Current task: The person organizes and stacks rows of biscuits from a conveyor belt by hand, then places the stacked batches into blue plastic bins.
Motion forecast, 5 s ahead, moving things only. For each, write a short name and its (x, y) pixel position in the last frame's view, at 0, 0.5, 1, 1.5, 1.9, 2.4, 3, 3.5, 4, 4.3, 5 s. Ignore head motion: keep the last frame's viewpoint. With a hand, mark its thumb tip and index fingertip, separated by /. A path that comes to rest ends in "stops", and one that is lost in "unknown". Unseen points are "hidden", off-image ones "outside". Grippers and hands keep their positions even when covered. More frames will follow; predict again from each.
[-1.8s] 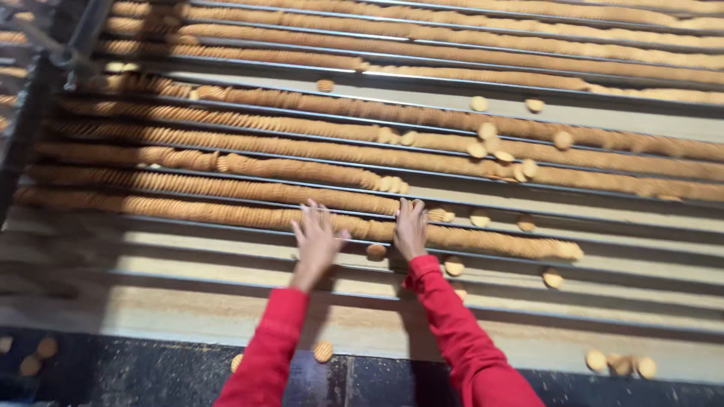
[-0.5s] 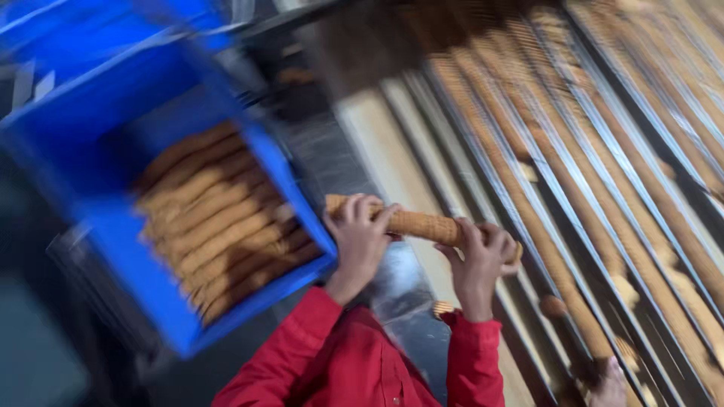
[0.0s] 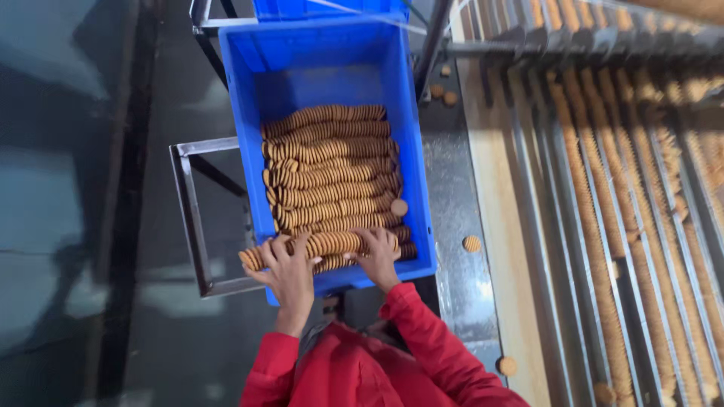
row of round biscuits: (322, 244) (333, 157) (323, 165) hidden hidden hidden hidden hidden hidden hidden hidden
row of round biscuits: hidden hidden hidden outside outside outside (542, 325) (279, 194) (285, 127) (299, 122) hidden
left hand: (317, 258)/(306, 235) (325, 164)/(316, 142) (297, 176)/(306, 156) (457, 355)/(476, 359) outside/(644, 385) outside (521, 326)/(530, 298) (268, 215)/(241, 190) (255, 128)/(251, 109) (273, 125)/(271, 111) (427, 286)/(446, 273)
right hand: (346, 257)/(355, 232) (353, 171)/(361, 149) (397, 175)/(391, 161) outside outside outside (547, 363)/(578, 355) (325, 207)/(326, 175) (315, 145)/(319, 122) (330, 116)/(327, 104) (484, 339)/(486, 324)

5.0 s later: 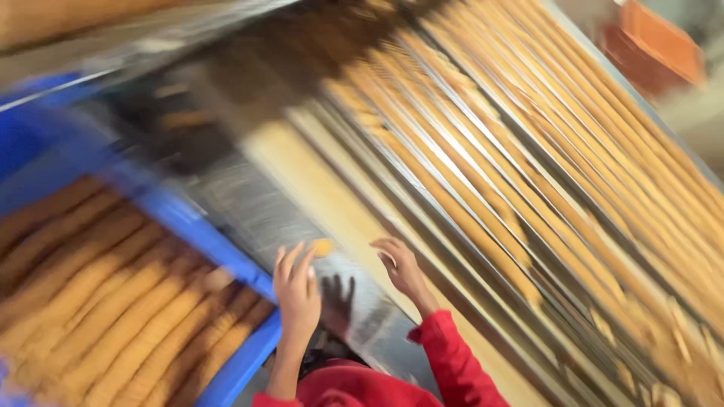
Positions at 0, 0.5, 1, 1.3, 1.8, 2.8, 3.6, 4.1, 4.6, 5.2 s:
row of round biscuits: hidden (487, 213) (505, 222) (495, 249) (334, 245) outside hidden hidden hidden hidden
row of round biscuits: hidden hidden hidden hidden hidden hidden hidden (539, 242) (550, 231) (474, 234)
left hand: (308, 269)/(313, 246) (466, 212)/(453, 185) (475, 207)/(478, 192) (477, 236)/(479, 218) (316, 273)/(293, 252) outside (427, 224)/(444, 204) (538, 237)/(537, 206) (526, 216)/(529, 202) (461, 246)/(458, 216)
right hand: (380, 253)/(374, 242) (514, 251)/(520, 248) (510, 259)/(523, 248) (495, 267)/(507, 262) (374, 233)/(373, 206) (43, 118)/(19, 108) (484, 228)/(480, 215) (600, 278)/(600, 283) (562, 254)/(577, 243) (486, 252)/(502, 227)

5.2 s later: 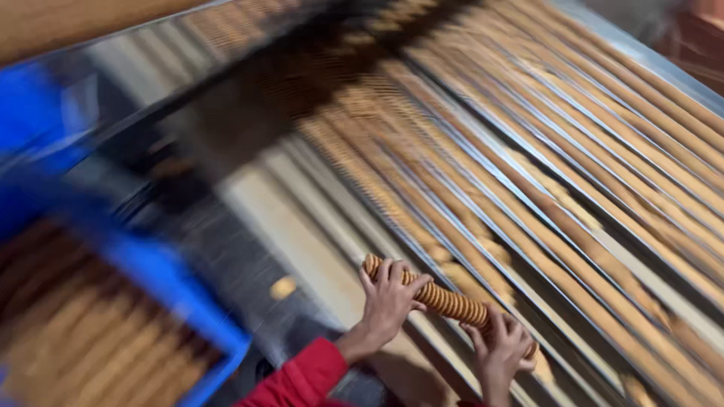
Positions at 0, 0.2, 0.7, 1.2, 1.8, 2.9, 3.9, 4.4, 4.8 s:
row of round biscuits: (449, 303) (337, 278) (35, 277) (34, 224) hidden hidden hidden hidden hidden
row of round biscuits: hidden hidden hidden hidden (523, 306) (514, 326) (1, 284) outside hidden
left hand: (425, 309)/(427, 278) (313, 301)/(298, 272) (18, 301)/outside (9, 245)/outside (372, 370)/(391, 362) (497, 322)/(505, 298) outside outside (227, 403)/(246, 389)
right hand: (467, 328)/(488, 306) (368, 290)/(376, 259) (106, 256)/(89, 226) (130, 183)/(115, 172) (471, 346)/(478, 333) (513, 348)/(534, 342) (91, 256)/(73, 223) (119, 208)/(105, 202) (310, 396)/(297, 379)

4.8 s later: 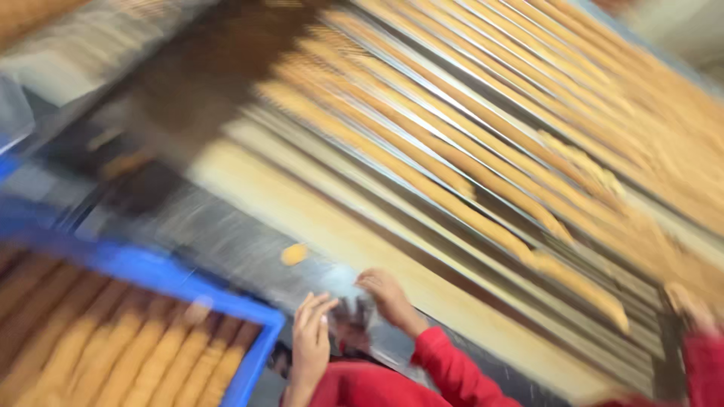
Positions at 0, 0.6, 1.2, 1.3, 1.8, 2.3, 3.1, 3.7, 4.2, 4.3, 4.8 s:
row of round biscuits: hidden (518, 225) (515, 217) (510, 217) (456, 225) (373, 235) (78, 383) hidden hidden hidden hidden
row of round biscuits: hidden hidden hidden hidden hidden hidden hidden (528, 241) (518, 238) (518, 238) (521, 261)
left hand: (322, 319)/(333, 301) (499, 210)/(485, 180) (503, 205)/(495, 191) (503, 206)/(494, 194) (439, 214)/(437, 209) (347, 243)/(340, 238) outside (376, 337)/(379, 329) (498, 224)/(479, 199) (494, 217)/(475, 204) (502, 258)/(499, 234)
right hand: (375, 292)/(361, 283) (551, 253)/(553, 252) (525, 229)/(534, 221) (515, 227)/(526, 220) (454, 236)/(468, 223) (382, 252)/(390, 228) (115, 349)/(77, 343) (506, 279)/(509, 266) (557, 274)/(558, 269) (559, 266)/(563, 260) (528, 277)/(537, 268)

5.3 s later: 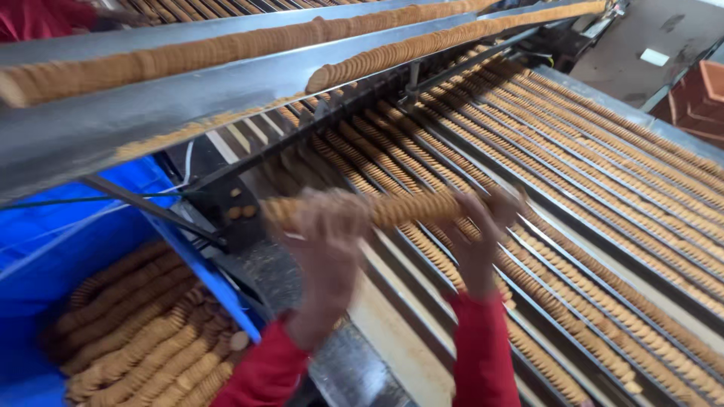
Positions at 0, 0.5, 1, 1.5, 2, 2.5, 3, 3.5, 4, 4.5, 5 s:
row of round biscuits: (390, 210) (276, 129) hidden hidden hidden hidden hidden hidden hidden hidden hidden
row of round biscuits: hidden hidden (591, 342) (614, 353) (574, 354) (453, 260) (38, 65) hidden hidden hidden hidden
row of round biscuits: hidden hidden hidden hidden hidden hidden hidden (557, 347) (561, 358) (572, 353) (561, 323)
left hand: (347, 219)/(338, 209) (278, 202)/(273, 163) outside/(536, 395) (553, 297)/(536, 282) (545, 344)/(543, 324) (415, 267)/(434, 244) (1, 91)/outside (390, 295)/(396, 274) (529, 319)/(505, 286) (528, 333)/(534, 313) (521, 320)/(531, 295)
right hand: (436, 228)/(457, 201) (456, 157)/(454, 142) outside outside (585, 397)/(606, 392) (501, 293)/(528, 272) (179, 77)/(188, 56) (478, 319)/(483, 304) outside (595, 402)/(617, 393) (582, 371)/(610, 352)

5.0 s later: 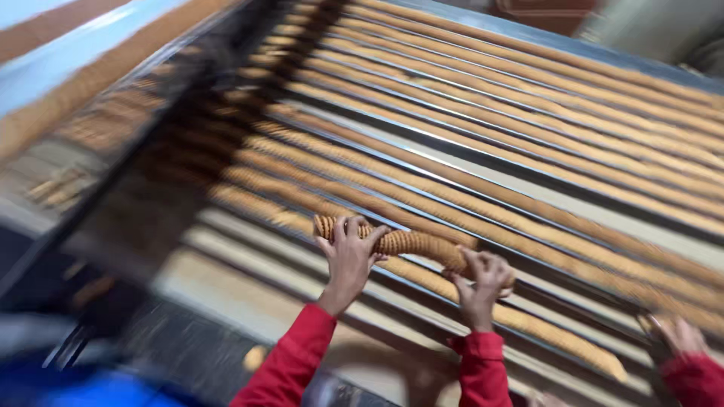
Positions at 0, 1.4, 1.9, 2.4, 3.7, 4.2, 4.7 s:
row of round biscuits: hidden (451, 252) (439, 239) (443, 237) hidden hidden hidden
row of round biscuits: hidden hidden hidden hidden (385, 238) (430, 250) (439, 244)
left hand: (379, 257)/(379, 231) (436, 259)/(418, 227) (416, 220)/(418, 200) (421, 233)/(421, 210) unknown
right hand: (445, 272)/(459, 247) (501, 269)/(527, 271) (485, 271)/(505, 243) (471, 262)/(487, 247) (264, 196)/(252, 188) (467, 275)/(482, 271) (508, 272)/(507, 272)

